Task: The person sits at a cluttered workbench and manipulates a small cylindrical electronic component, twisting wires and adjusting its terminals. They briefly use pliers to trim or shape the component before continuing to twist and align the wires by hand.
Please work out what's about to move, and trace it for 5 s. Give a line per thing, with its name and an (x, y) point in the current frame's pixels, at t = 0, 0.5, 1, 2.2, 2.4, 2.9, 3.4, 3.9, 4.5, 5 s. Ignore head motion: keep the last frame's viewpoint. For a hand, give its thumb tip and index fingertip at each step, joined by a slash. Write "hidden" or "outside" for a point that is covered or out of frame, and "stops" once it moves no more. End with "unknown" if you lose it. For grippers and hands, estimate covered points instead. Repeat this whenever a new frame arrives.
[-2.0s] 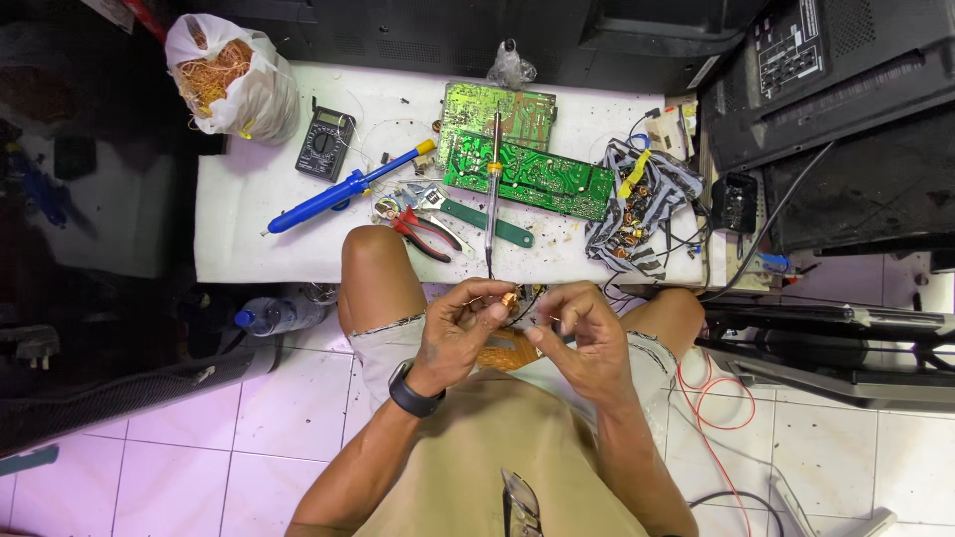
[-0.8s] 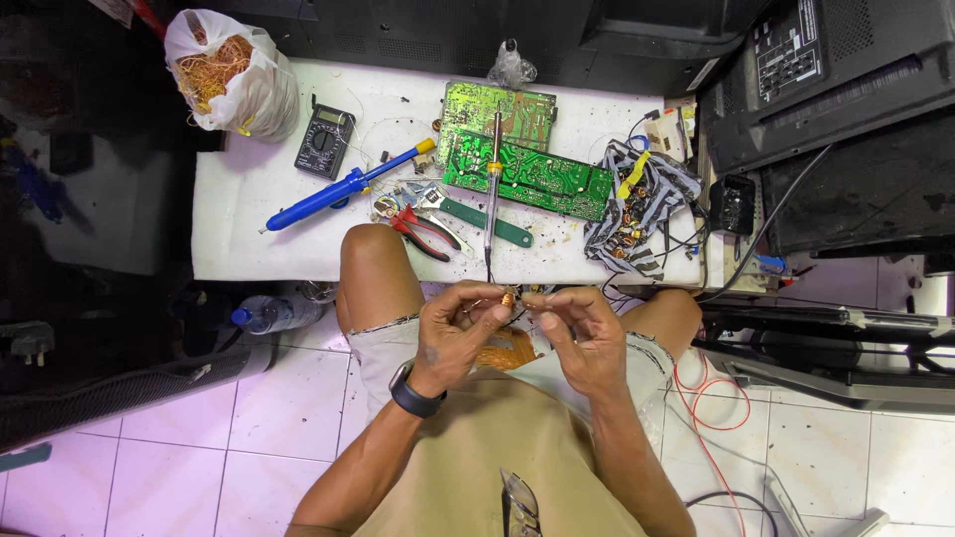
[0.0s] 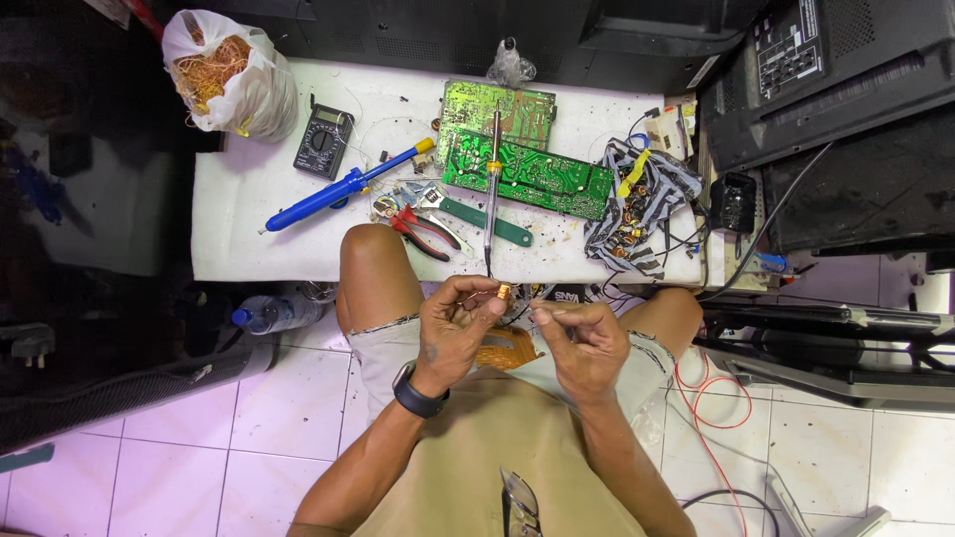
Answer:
small copper wire coil: (504, 292) (514, 304) (521, 319) (504, 295) (507, 297) (511, 299) (503, 296) (506, 301) (509, 309) (478, 280)
left hand: (501, 303)/(495, 286) (515, 314)/(509, 299) (517, 328)/(527, 312) (502, 303)/(503, 285) (503, 307)/(500, 285) (511, 312)/(508, 289) (500, 306)/(497, 283) (510, 313)/(499, 287) (506, 317)/(514, 298) (476, 294)/(474, 271)
right hand: (539, 317)/(554, 322) (515, 313)/(523, 299) (543, 357)/(555, 351) (525, 316)/(531, 304) (528, 309)/(534, 299) (524, 301)/(525, 301) (536, 305)/(540, 298) (529, 303)/(558, 260) (520, 321)/(523, 327) (543, 322)/(554, 279)

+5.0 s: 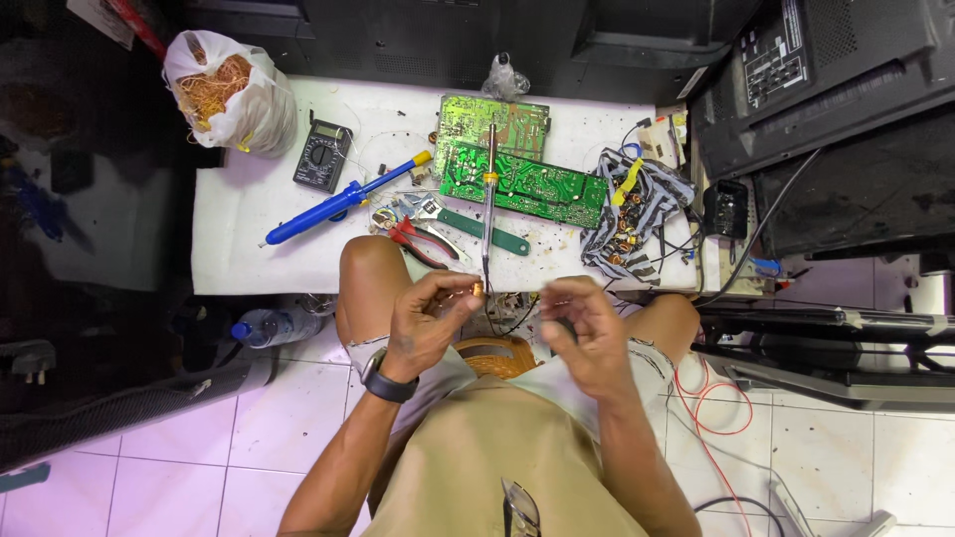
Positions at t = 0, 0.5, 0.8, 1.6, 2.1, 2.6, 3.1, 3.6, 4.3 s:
small copper wire coil: (477, 288) (490, 302) (496, 302) (497, 305) (498, 313) (505, 314) (523, 328) (488, 299) (485, 303)
left hand: (476, 301)/(473, 279) (491, 312)/(485, 292) (498, 312)/(492, 291) (498, 315)/(489, 292) (511, 326)/(499, 300) (510, 326)/(505, 301) (517, 338)/(527, 316) (488, 311)/(492, 291) (488, 313)/(484, 295)
right hand: (542, 327)/(552, 285) (518, 311)/(526, 303) (504, 316)/(515, 312) (511, 311)/(528, 270) (514, 306)/(507, 301) (516, 315)/(516, 322) (539, 349)/(547, 351) (588, 364)/(575, 371) (512, 317)/(508, 312)

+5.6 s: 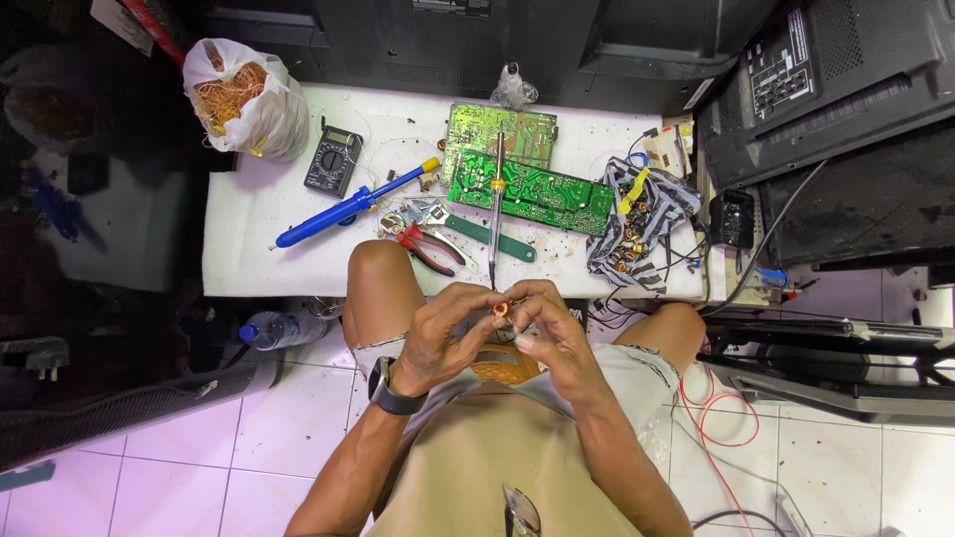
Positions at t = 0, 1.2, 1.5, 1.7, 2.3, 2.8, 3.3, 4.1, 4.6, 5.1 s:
small copper wire coil: (501, 309) (488, 303) (494, 305) (493, 304) (496, 306) (502, 316) (492, 311) (482, 299) (471, 291) (440, 276)
left hand: (496, 318)/(503, 299) (490, 314)/(485, 294) (498, 315)/(495, 295) (496, 315)/(492, 295) (497, 316)/(498, 296) (498, 328)/(506, 306) (494, 321)/(496, 302) (487, 307)/(481, 287) (472, 298)/(470, 279) (439, 283)/(438, 265)
right hand: (520, 336)/(524, 333) (510, 320)/(505, 317) (503, 320)/(497, 317) (511, 320)/(510, 301) (510, 309)/(513, 312) (502, 328)/(525, 342) (572, 366)/(540, 365) (510, 333)/(503, 307) (490, 335)/(490, 327) (642, 279)/(623, 278)

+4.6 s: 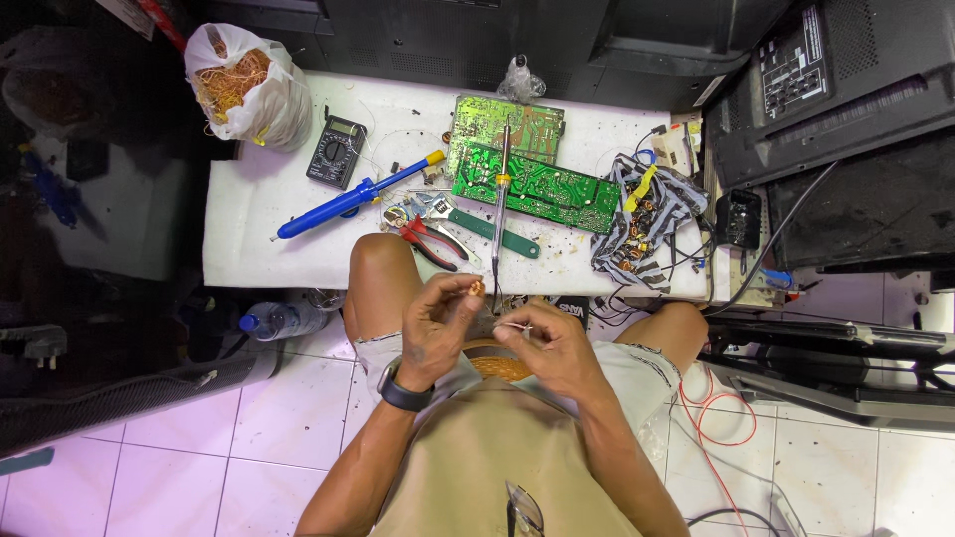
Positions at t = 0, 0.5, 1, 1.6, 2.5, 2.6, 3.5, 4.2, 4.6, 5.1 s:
small copper wire coil: (476, 288) (444, 272) (461, 280) (482, 290) (485, 290) (487, 291) (493, 297) (458, 275) (482, 292) (490, 296)
left hand: (477, 295)/(475, 275) (443, 279)/(442, 261) (466, 289)/(459, 268) (485, 301)/(479, 280) (491, 299)/(486, 279) (493, 299)/(488, 280) (495, 304)/(497, 286) (464, 284)/(458, 263) (488, 301)/(481, 280) (494, 303)/(489, 281)
right hand: (494, 333)/(494, 325) (648, 279)/(629, 278) (699, 316)/(701, 285) (513, 312)/(507, 302) (509, 308)/(495, 297) (513, 308)/(498, 288) (527, 313)/(524, 323) (567, 311)/(561, 286) (507, 298)/(506, 288) (503, 302)/(518, 304)

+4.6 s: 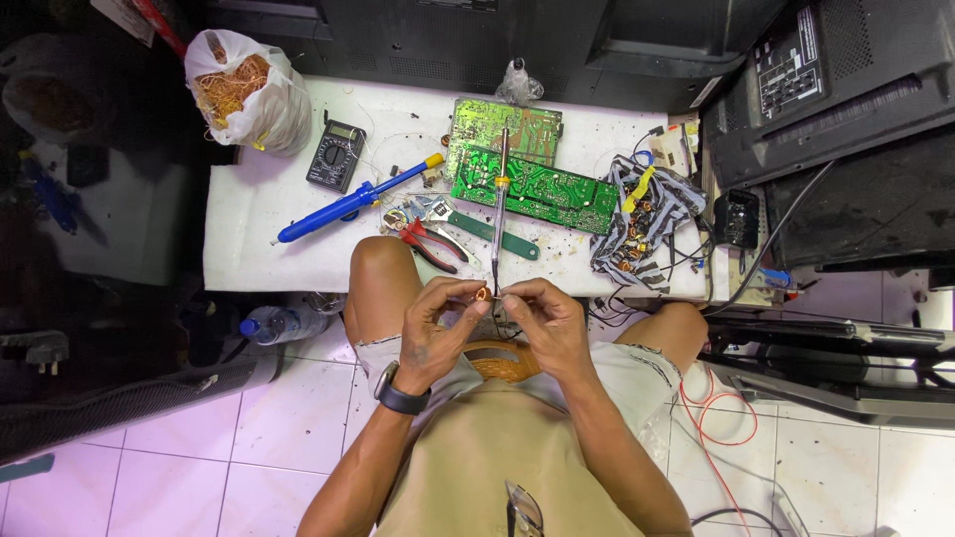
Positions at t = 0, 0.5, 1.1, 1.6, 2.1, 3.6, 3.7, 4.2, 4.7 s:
small copper wire coil: (482, 294) (490, 298) (493, 295) (491, 295) (450, 283) (392, 276) (389, 271) (383, 217) (391, 218)
red-handled pliers: (415, 236) (415, 236) (415, 236) (415, 236) (415, 236) (407, 242) (405, 240) (408, 245) (402, 252)
left hand: (488, 303)/(482, 282) (494, 304)/(489, 282) (498, 304)/(491, 284) (494, 304)/(489, 284) (457, 286)/(456, 270) (391, 282)/(389, 269) (388, 277)/(388, 264) (385, 221)/(381, 211) (397, 224)/(391, 212)
right hand: (507, 299)/(506, 290) (503, 303)/(518, 305) (511, 297)/(523, 297) (490, 308)/(501, 292) (507, 365)/(529, 369) (427, 269)/(429, 250) (426, 266)/(428, 249) (417, 274)/(425, 272) (418, 290)/(408, 260)

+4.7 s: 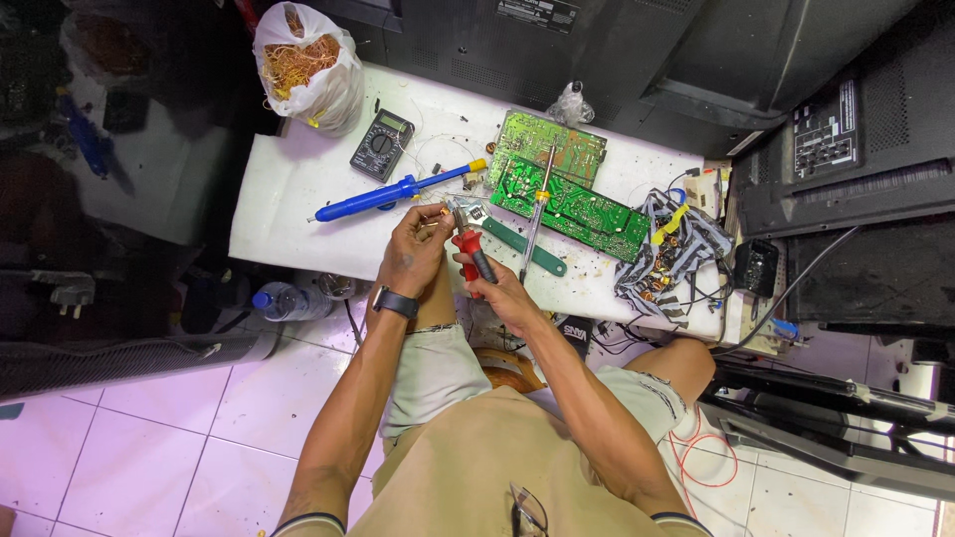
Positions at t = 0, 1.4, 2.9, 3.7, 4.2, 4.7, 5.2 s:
small copper wire coil: (445, 212) (447, 217) (433, 216) (434, 215) (505, 253) (525, 276) (529, 284)
red-handled pliers: (470, 245) (475, 237) (508, 214) (468, 227) (487, 235) stops
left hand: (450, 218)/(444, 205) (453, 224)/(449, 214) (432, 226)/(430, 213) (428, 223)/(424, 205) (500, 265)/(490, 248) (503, 271)/(508, 264) (522, 292)/(521, 270)
right hand: (462, 286)/(454, 255) (466, 257)/(477, 262) (497, 235)/(503, 232) (460, 257)/(477, 227) (519, 265)/(516, 237) (530, 287)/(540, 266) (548, 291)/(544, 275)

